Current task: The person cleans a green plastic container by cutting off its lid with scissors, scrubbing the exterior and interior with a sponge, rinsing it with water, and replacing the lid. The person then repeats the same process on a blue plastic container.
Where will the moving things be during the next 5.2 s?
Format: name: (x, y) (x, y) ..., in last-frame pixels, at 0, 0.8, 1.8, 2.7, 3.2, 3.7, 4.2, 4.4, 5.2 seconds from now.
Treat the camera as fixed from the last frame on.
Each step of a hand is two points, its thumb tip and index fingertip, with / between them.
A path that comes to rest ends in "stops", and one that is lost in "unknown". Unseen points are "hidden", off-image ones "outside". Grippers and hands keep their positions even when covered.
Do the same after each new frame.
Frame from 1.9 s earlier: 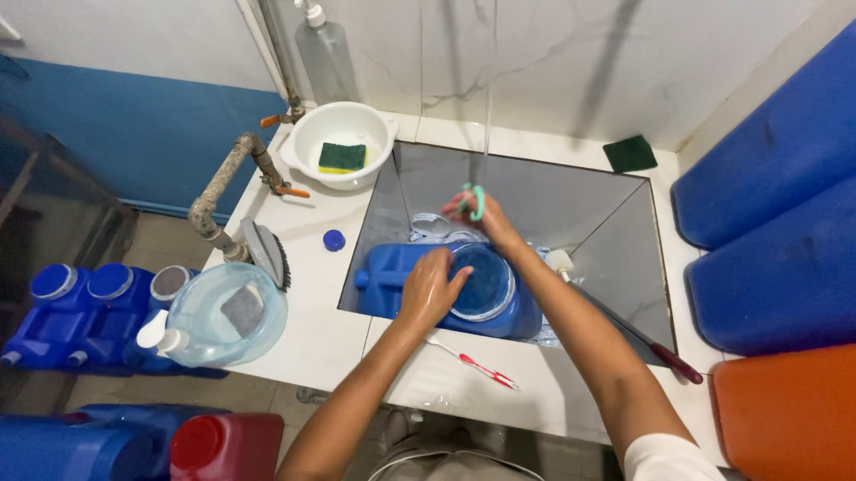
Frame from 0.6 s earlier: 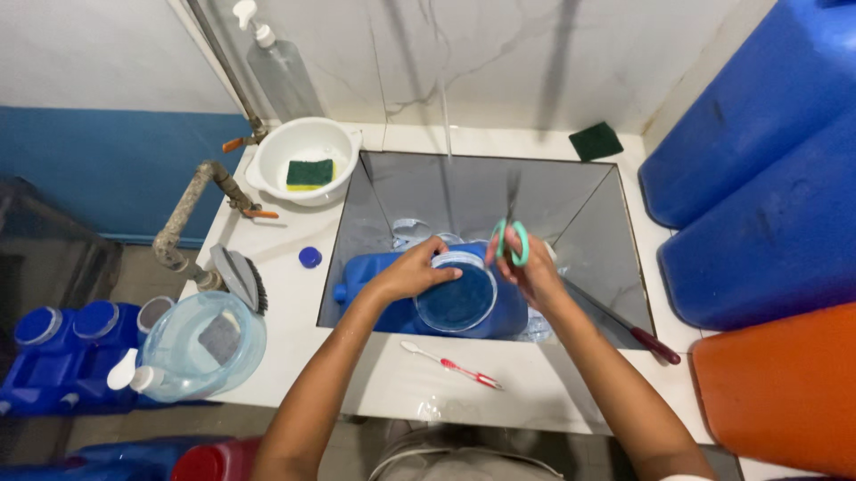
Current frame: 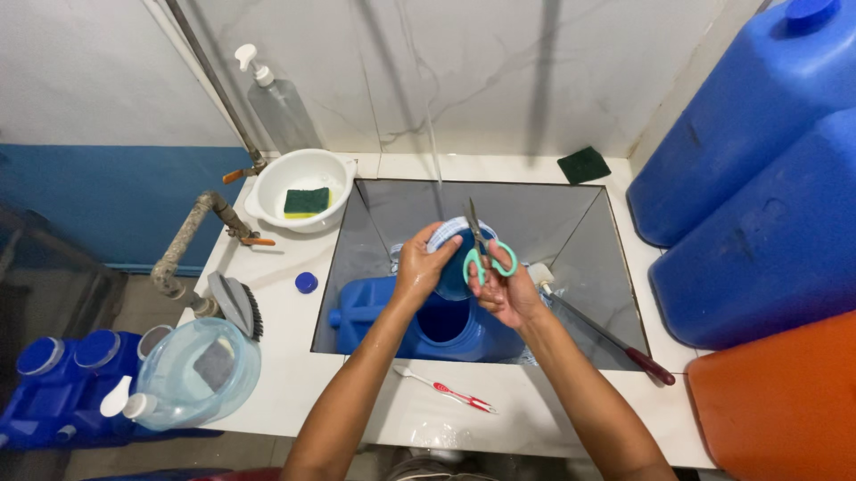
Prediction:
blue plastic water container: (428, 323) (428, 323) (428, 323) (428, 323) (425, 314) (417, 297) (358, 242) (397, 244) (437, 259)
large round blue lid: (461, 257) (445, 230) (349, 209) (288, 268) (268, 257) stops
mint-handled scissors: (483, 250) (494, 194) (515, 170) (466, 222) (548, 250) (544, 251) (549, 238) (543, 218) (492, 157)
white printed plastic seal strip: (448, 231) (435, 203) (428, 225) hidden hidden hidden hidden hidden hidden
left hand: (457, 236)/(453, 227) (445, 208)/(438, 200) (353, 216)/(337, 206) (319, 279)/(307, 251) (361, 331)/(343, 279) (367, 290)/(364, 271) (245, 229)/(231, 236) (303, 256)/(293, 241) (409, 218)/(389, 215)
right hand: (497, 246)/(478, 279) (481, 195)/(491, 183) (512, 179)/(524, 176) (464, 224)/(476, 233) (545, 254)/(547, 262) (546, 263)/(550, 260) (559, 252)/(565, 237) (546, 220)/(560, 218) (423, 167)/(419, 176)

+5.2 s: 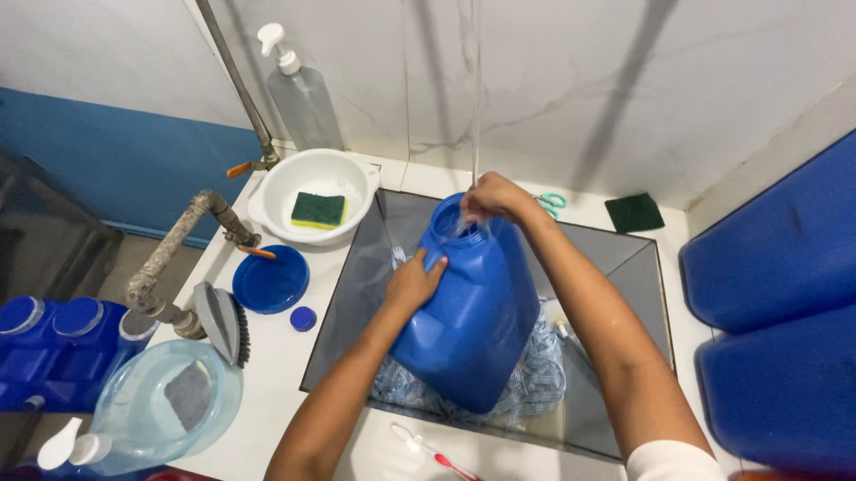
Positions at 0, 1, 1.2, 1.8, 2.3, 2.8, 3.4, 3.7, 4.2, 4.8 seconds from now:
blue plastic water container: (468, 307) (426, 303) (425, 304) (432, 317) (434, 300) (434, 300) (439, 304) (437, 296) (436, 298) (436, 308)
yellow and green sponge: (318, 210) (298, 169) (296, 181) (395, 252) (402, 294) (408, 336) (480, 324) (493, 249) (473, 229) (485, 262)
left hand: (445, 258)/(421, 247) (394, 270)/(385, 281) (395, 269)/(384, 279) (396, 271)/(385, 282) (388, 277)/(376, 290) (387, 270)/(378, 290) (386, 271)/(373, 287) (385, 271)/(372, 289) (385, 273)/(371, 290) (384, 278)/(372, 294)
right hand: (470, 201)/(463, 210) (335, 187)/(334, 170) (330, 211)/(329, 184) (412, 269)/(410, 248) (387, 319)/(382, 311) (420, 345)/(413, 336) (465, 335)/(468, 314) (484, 267)/(488, 259) (467, 245)/(465, 245) (468, 288)/(475, 268)

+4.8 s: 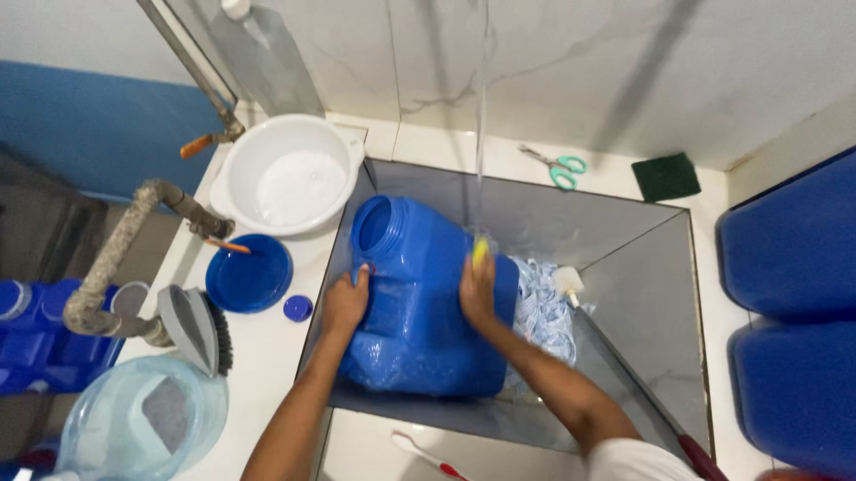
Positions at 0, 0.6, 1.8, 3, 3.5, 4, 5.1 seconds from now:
blue plastic water container: (425, 301) (433, 328) (478, 338) (414, 321) (417, 316) (421, 317) (457, 320)
yellow and green sponge: (480, 251) (521, 268) (564, 250) (503, 294) (450, 237) (375, 297) (459, 229)
left hand: (366, 268)/(356, 284) (418, 305)/(408, 313) (470, 291)/(461, 260) (354, 261)/(355, 274) (360, 260)/(344, 261) (366, 258)/(350, 248) (443, 288)/(427, 279)
right hand: (463, 273)/(472, 251) (521, 276)/(525, 246) (545, 242)/(540, 245) (487, 288)/(507, 284) (440, 256)/(439, 239) (390, 308)/(381, 289) (431, 186)/(445, 209)

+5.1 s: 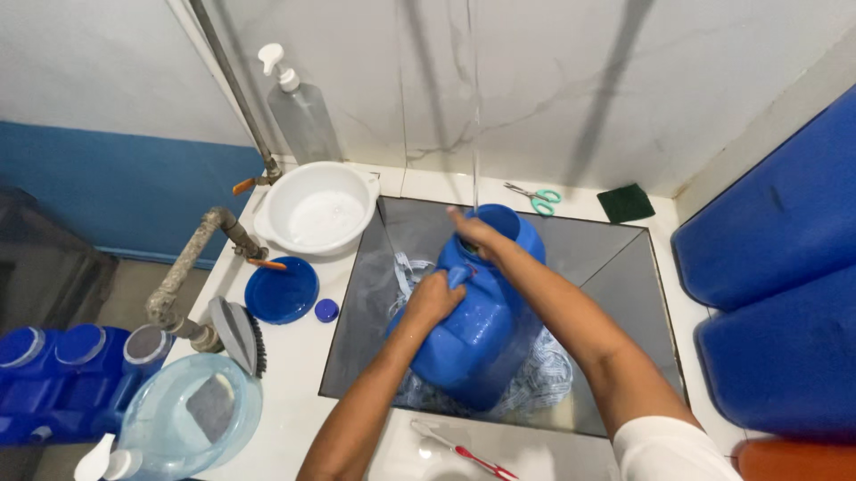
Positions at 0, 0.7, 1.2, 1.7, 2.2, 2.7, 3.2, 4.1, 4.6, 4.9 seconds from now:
blue plastic water container: (475, 314) (531, 352) (542, 374) (528, 374) (530, 378) (532, 369) (530, 385) (517, 360) (485, 317) (473, 309)
yellow and green sponge: (469, 246) (590, 370) hidden hidden hidden hidden (621, 408) (599, 315) (536, 144) (510, 182)
left hand: (462, 286)/(447, 282) (534, 376)/(520, 356) (524, 441)/(518, 434) (496, 453)/(491, 450) (502, 454)/(496, 453) (503, 448)/(499, 443) (520, 431)/(512, 408) (525, 377)/(512, 363) (466, 301)/(452, 297) (454, 284)/(436, 286)
right hand: (445, 209)/(456, 231) (571, 324)/(556, 334) (575, 355)/(561, 341) (537, 361)/(524, 348) (531, 366)/(518, 354) (530, 361)/(515, 350) (633, 398)/(629, 383) (616, 282)/(591, 285) (524, 155)/(533, 152) (480, 201)/(478, 208)

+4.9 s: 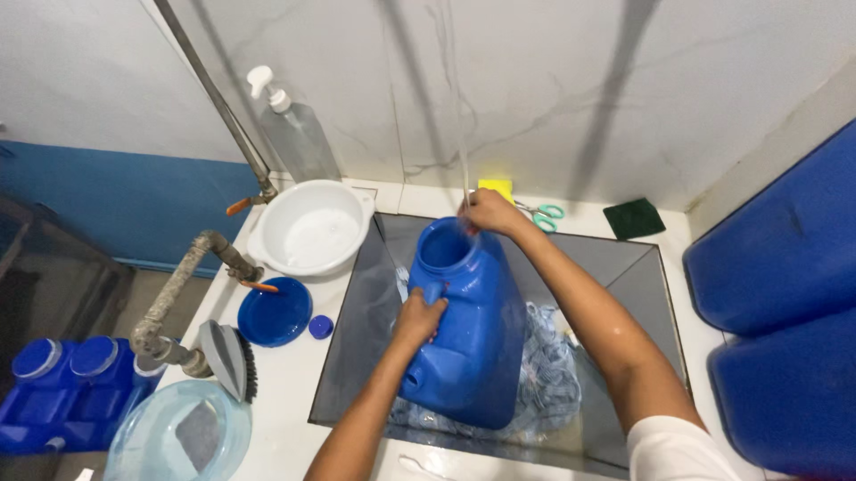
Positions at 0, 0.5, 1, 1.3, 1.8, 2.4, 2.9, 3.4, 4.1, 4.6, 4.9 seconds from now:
blue plastic water container: (464, 325) (465, 324) (494, 309) (501, 315) (461, 320) (410, 237) (357, 240) (365, 241) (346, 272) (431, 279) (535, 270)
left hand: (444, 299)/(428, 300) (440, 296)/(425, 286) (497, 276)/(488, 253) (503, 304)/(503, 272) (445, 275)/(439, 291) (345, 323)/(370, 327) (223, 395)/(262, 375) (244, 389)/(275, 372) (212, 414)/(250, 394) (217, 361)/(251, 334) (411, 232)/(402, 170)
right hand: (472, 213)/(471, 220) (467, 212)/(461, 219) (465, 204)/(458, 213) (465, 207)/(460, 214) (459, 278)/(446, 240) (409, 138)/(421, 90) (416, 61)/(440, 47) (408, 66)/(438, 55) (400, 109)/(426, 96) (555, 202)/(569, 179) (580, 276)/(579, 261)

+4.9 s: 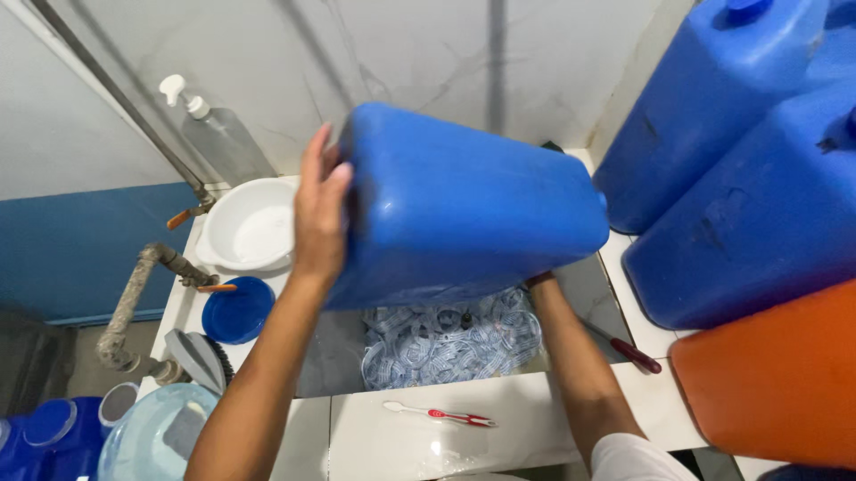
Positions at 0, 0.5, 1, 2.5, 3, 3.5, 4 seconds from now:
blue plastic water container: (461, 207) (459, 165) (422, 283) (414, 289) (416, 292) (369, 244) (345, 259)
left hand: (341, 169)/(325, 127) (455, 76)/(435, 25) (415, 261)/(401, 250) (396, 256)/(381, 268) (346, 302)/(357, 301) (298, 356)/(326, 345) (246, 392)/(281, 378)
right hand: (506, 214)/(505, 206) (499, 221)/(504, 208) (419, 242)/(416, 206) (386, 189)/(384, 191) (387, 255)/(378, 220) (326, 95)/(349, 77) (338, 101)/(353, 85)

